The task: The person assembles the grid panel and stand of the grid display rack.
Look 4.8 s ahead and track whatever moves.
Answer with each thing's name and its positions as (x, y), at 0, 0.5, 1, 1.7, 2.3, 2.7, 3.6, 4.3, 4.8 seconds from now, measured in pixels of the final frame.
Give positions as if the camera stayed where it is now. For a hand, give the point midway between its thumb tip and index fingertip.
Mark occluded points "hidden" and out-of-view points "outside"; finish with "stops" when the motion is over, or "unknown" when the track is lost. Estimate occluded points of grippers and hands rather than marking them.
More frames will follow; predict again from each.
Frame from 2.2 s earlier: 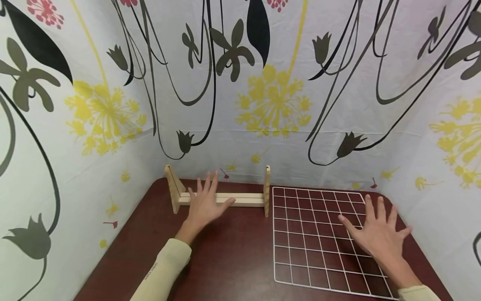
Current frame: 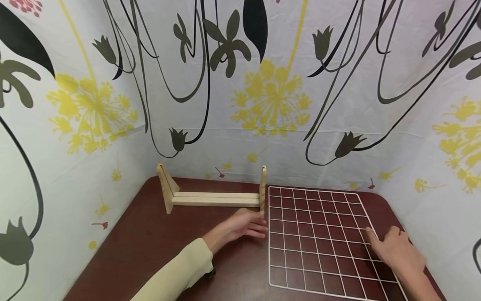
white wire grid panel: (319, 237) (319, 237) (321, 238) (322, 236) (324, 235) (324, 233) (330, 228) (328, 211) (313, 195)
left hand: (269, 216) (273, 216) (275, 217) (275, 221) (276, 215) (277, 210) (278, 199) (263, 183) (244, 169)

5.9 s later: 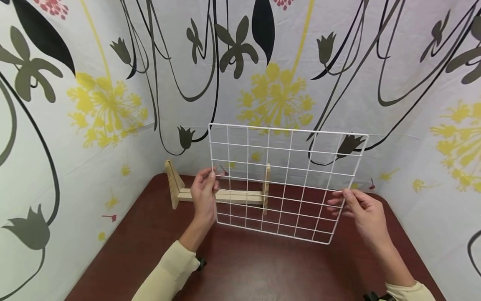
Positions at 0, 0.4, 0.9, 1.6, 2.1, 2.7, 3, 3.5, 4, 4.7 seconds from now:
white wire grid panel: (282, 186) (282, 187) (284, 187) (286, 187) (288, 188) (287, 189) (291, 190) (297, 192) stops
left hand: (219, 171) (218, 173) (220, 173) (223, 173) (223, 172) (222, 173) (224, 173) (228, 175) (232, 178) (235, 179)
right hand: (345, 193) (343, 193) (344, 195) (350, 194) (315, 205) (280, 185) (278, 172) (280, 162) (283, 160) (286, 162)

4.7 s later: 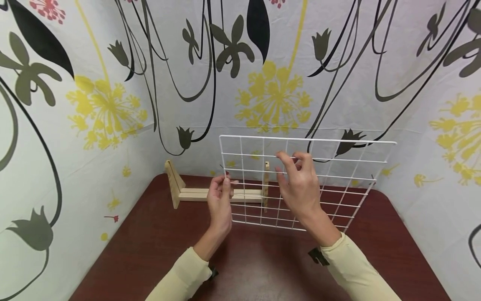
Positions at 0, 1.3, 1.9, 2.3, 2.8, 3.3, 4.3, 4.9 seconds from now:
white wire grid panel: (298, 187) (302, 185) (301, 185) (297, 186) (301, 188) (306, 185) (312, 188) (310, 185)
wooden rack stand: (232, 195) (232, 195) (232, 195) (232, 195) (220, 194) (225, 191) (250, 190) (266, 188)
left hand: (233, 178) (166, 156) (145, 154) (163, 161) (173, 164) (177, 164) (206, 162) (224, 159)
right hand: (283, 160) (286, 159) (283, 161) (280, 161) (283, 163) (290, 160) (296, 164) (297, 162)

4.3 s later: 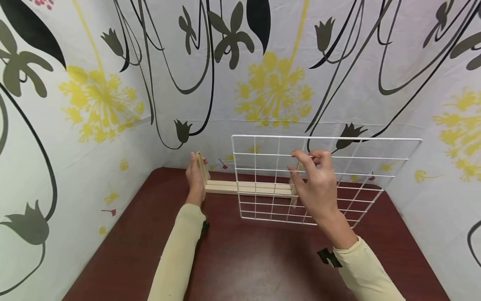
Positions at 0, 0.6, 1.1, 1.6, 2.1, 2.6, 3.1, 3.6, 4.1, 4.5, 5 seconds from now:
white wire grid panel: (312, 185) (311, 181) (312, 181) (308, 170) (300, 152) (294, 137) (292, 130) (291, 130) (292, 127) (290, 123) (290, 121)
wooden rack stand: (249, 187) (264, 186) (271, 186) stops
left hand: (204, 156) (223, 154) (232, 154) stops
right hand: (296, 160) (298, 158) (302, 156) (300, 145) (292, 122) (286, 111) (283, 104) (281, 104) (284, 98) (277, 93) (278, 91)

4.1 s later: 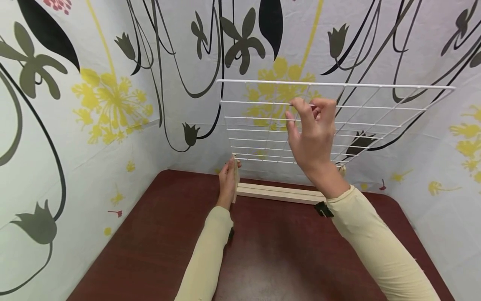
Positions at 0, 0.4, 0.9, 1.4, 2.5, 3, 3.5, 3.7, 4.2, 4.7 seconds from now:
white wire grid panel: (304, 134) (301, 130) (301, 128) (303, 124) (303, 124) (303, 124) (303, 124) (302, 124) (300, 121) (303, 119)
left hand: (239, 160) (240, 160) (240, 160) (240, 161) (230, 97) (237, 71) (237, 73) (237, 72) (238, 67) (240, 64)
right hand: (296, 105) (289, 99) (290, 97) (288, 94) (290, 93) (291, 94) (287, 94) (292, 93) (438, 43) (416, 53)

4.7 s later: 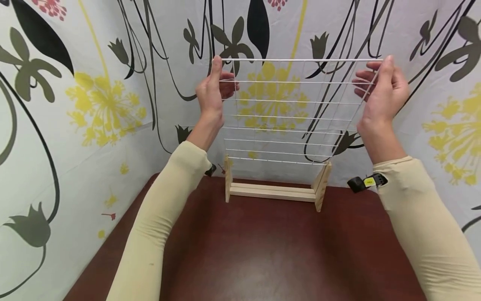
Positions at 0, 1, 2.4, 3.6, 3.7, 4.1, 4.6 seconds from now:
white wire grid panel: (289, 119) (288, 121) (287, 125) (285, 129) (285, 130) (284, 133) (284, 136)
left hand: (230, 68) (236, 68) (235, 71) (234, 78) (235, 79) (235, 82) (235, 86)
right hand: (384, 59) (371, 64) (363, 69) (359, 76) (358, 77) (357, 81) (355, 86)

